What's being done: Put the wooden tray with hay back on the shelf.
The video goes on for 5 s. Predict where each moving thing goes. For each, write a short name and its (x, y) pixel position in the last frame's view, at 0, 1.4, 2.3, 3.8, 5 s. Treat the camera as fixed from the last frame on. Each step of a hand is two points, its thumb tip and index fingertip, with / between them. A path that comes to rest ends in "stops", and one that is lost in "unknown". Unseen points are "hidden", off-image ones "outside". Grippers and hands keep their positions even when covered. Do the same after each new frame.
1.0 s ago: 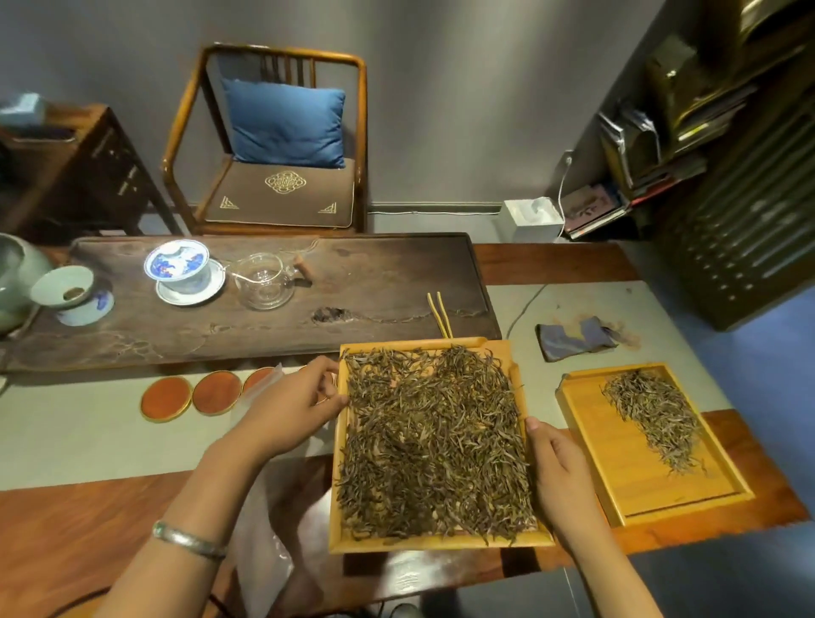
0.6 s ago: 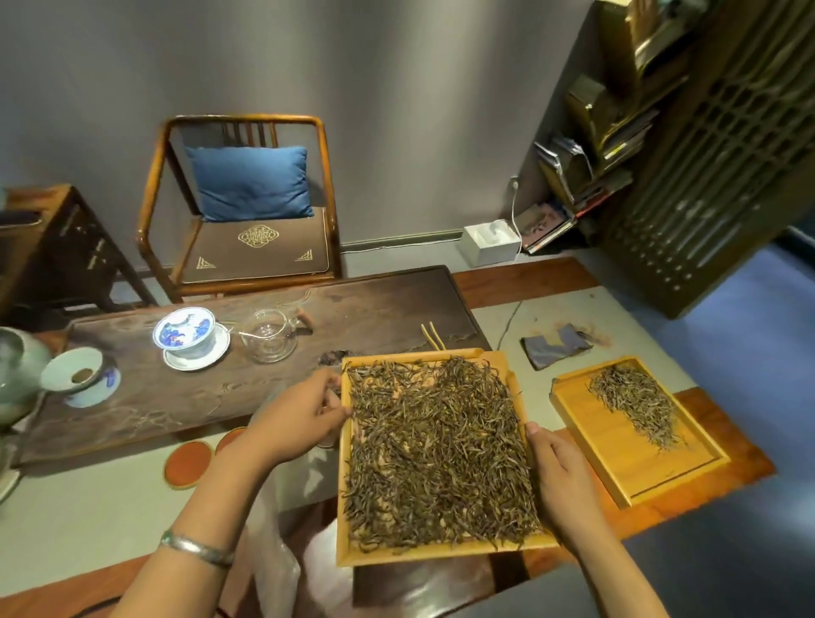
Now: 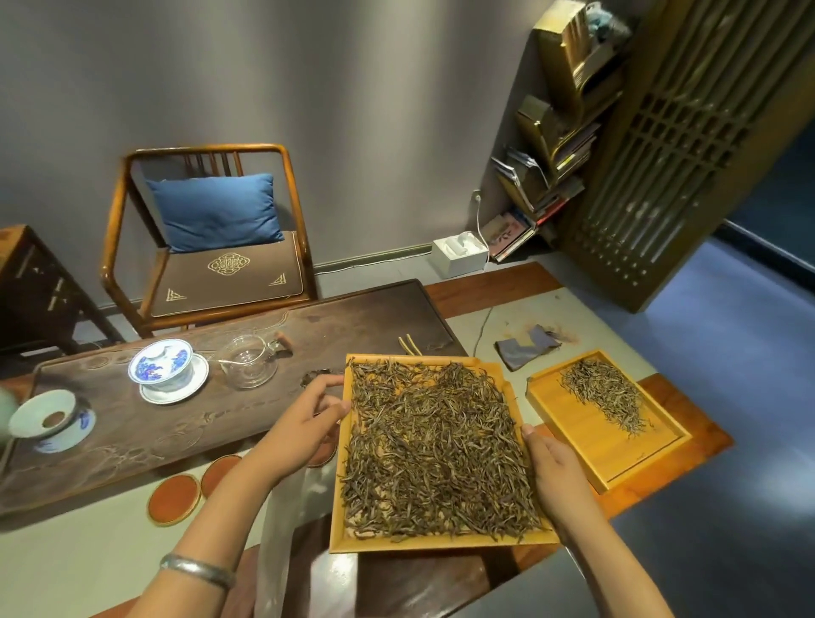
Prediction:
square wooden tray full of dried tea leaves: (438, 451) (472, 404) (714, 460) hidden hidden
left hand: (346, 401)/(355, 380) (377, 374)/(373, 328) (615, 369)/(633, 328) unknown
right hand: (525, 425)/(501, 456) (568, 370)/(545, 412) outside unknown

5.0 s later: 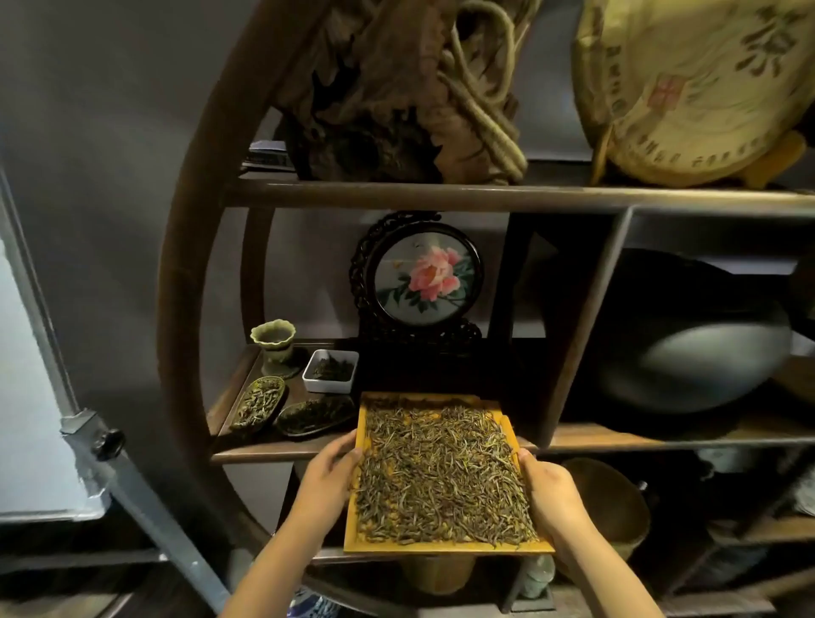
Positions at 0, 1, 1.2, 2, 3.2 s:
square wooden tray full of dried tea leaves: (442, 473) (436, 456) (435, 453) (435, 429) (432, 398)
left hand: (355, 452)/(366, 435) (379, 546)/(359, 460) (378, 533)/(358, 460) (382, 495)/(366, 470) (380, 456)/(366, 446)
right hand: (522, 447)/(505, 483) (507, 433)/(494, 450) (518, 449)/(504, 472) (499, 495)/(509, 467) (493, 458)/(507, 439)

